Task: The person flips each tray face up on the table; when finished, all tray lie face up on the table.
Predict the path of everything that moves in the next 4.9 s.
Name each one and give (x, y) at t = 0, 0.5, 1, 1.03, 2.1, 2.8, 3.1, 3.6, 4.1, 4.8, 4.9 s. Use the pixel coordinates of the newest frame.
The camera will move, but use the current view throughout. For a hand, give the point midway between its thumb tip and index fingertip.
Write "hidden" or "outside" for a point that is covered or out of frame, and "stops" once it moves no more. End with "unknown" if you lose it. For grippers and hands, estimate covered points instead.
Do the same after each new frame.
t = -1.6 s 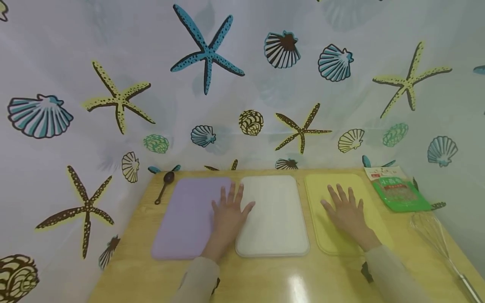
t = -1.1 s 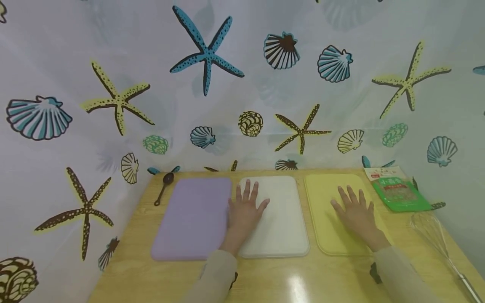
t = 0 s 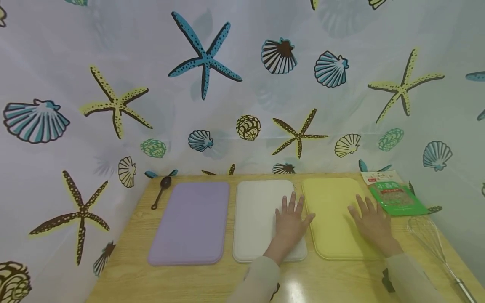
yellow tray: (343, 215) (343, 215) (343, 215) (343, 215) (342, 215) (344, 213) (345, 212) (349, 210) stops
left hand: (289, 199) (306, 208) (308, 217) (308, 218) (308, 221) (308, 220) (308, 219) (307, 218) (307, 217) (311, 219) (314, 221)

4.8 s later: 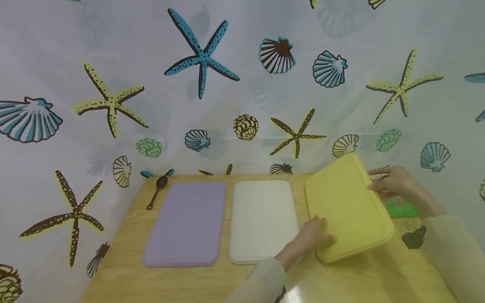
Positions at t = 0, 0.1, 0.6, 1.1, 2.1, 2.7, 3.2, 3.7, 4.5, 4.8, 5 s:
yellow tray: (348, 207) (347, 207) (346, 204) (341, 201) (332, 191) (325, 188) (321, 189) (316, 190) (322, 204) stops
left hand: (309, 220) (312, 221) (319, 229) (318, 225) (322, 210) (320, 208) (313, 206) (308, 207) (296, 206) (289, 205) (287, 206)
right hand: (342, 176) (341, 176) (336, 172) (329, 168) (312, 166) (303, 167) (296, 169) (296, 168) (316, 209) (318, 216) (318, 216)

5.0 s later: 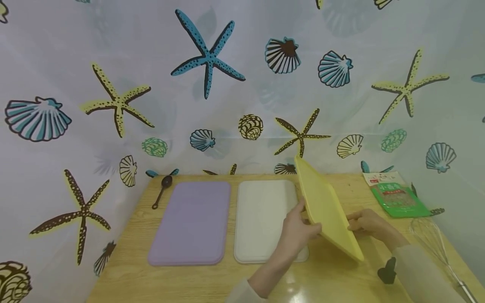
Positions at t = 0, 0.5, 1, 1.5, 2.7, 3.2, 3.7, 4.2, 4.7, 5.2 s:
yellow tray: (326, 207) (329, 211) (334, 214) (337, 218) (348, 217) stops
left hand: (292, 205) (291, 213) (290, 211) (285, 214) (293, 219) (292, 223) (292, 223) (297, 222) (292, 217) (278, 215)
right hand: (322, 216) (330, 216) (338, 214) (344, 216) (358, 209) (358, 208) (358, 206) (358, 205) (357, 205) (356, 209)

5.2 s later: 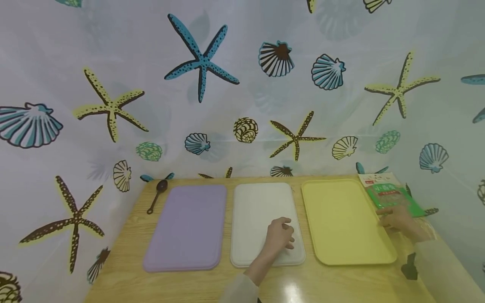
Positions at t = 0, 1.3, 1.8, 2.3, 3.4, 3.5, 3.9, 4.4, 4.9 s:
left hand: (274, 218) (226, 210) (232, 211) stops
right hand: (352, 210) (319, 199) (278, 198) (266, 203) (266, 210) (266, 210) (270, 206) (276, 203) (274, 195)

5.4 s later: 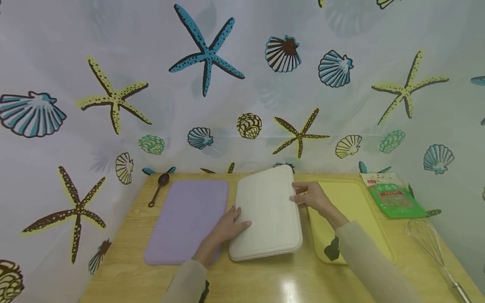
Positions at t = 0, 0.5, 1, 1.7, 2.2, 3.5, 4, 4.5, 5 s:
white tray: (267, 212) (265, 210) (267, 209) (271, 208) (271, 205) (269, 201) (267, 204) (263, 207) (262, 207)
left hand: (232, 208) (237, 214) (242, 227) (246, 228) (248, 229) (253, 221) (256, 216) (249, 218) (246, 216)
right hand: (274, 188) (271, 184) (271, 182) (272, 179) (270, 174) (257, 167) (250, 169) (243, 171) (254, 178)

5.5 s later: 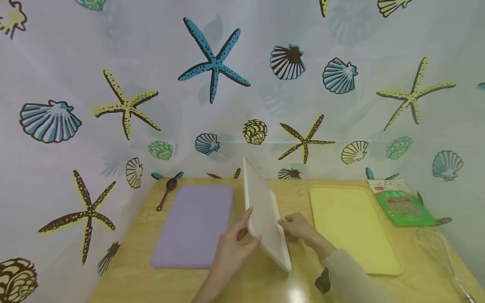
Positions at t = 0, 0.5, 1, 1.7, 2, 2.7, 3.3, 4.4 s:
white tray: (264, 212) (261, 213) (262, 213) (267, 212) (268, 215) (272, 218) stops
left hand: (243, 216) (232, 211) (226, 214) (222, 214) (221, 215) (224, 222) (225, 222) (227, 227)
right hand: (266, 216) (267, 218) (272, 213) (281, 208) (283, 207) stops

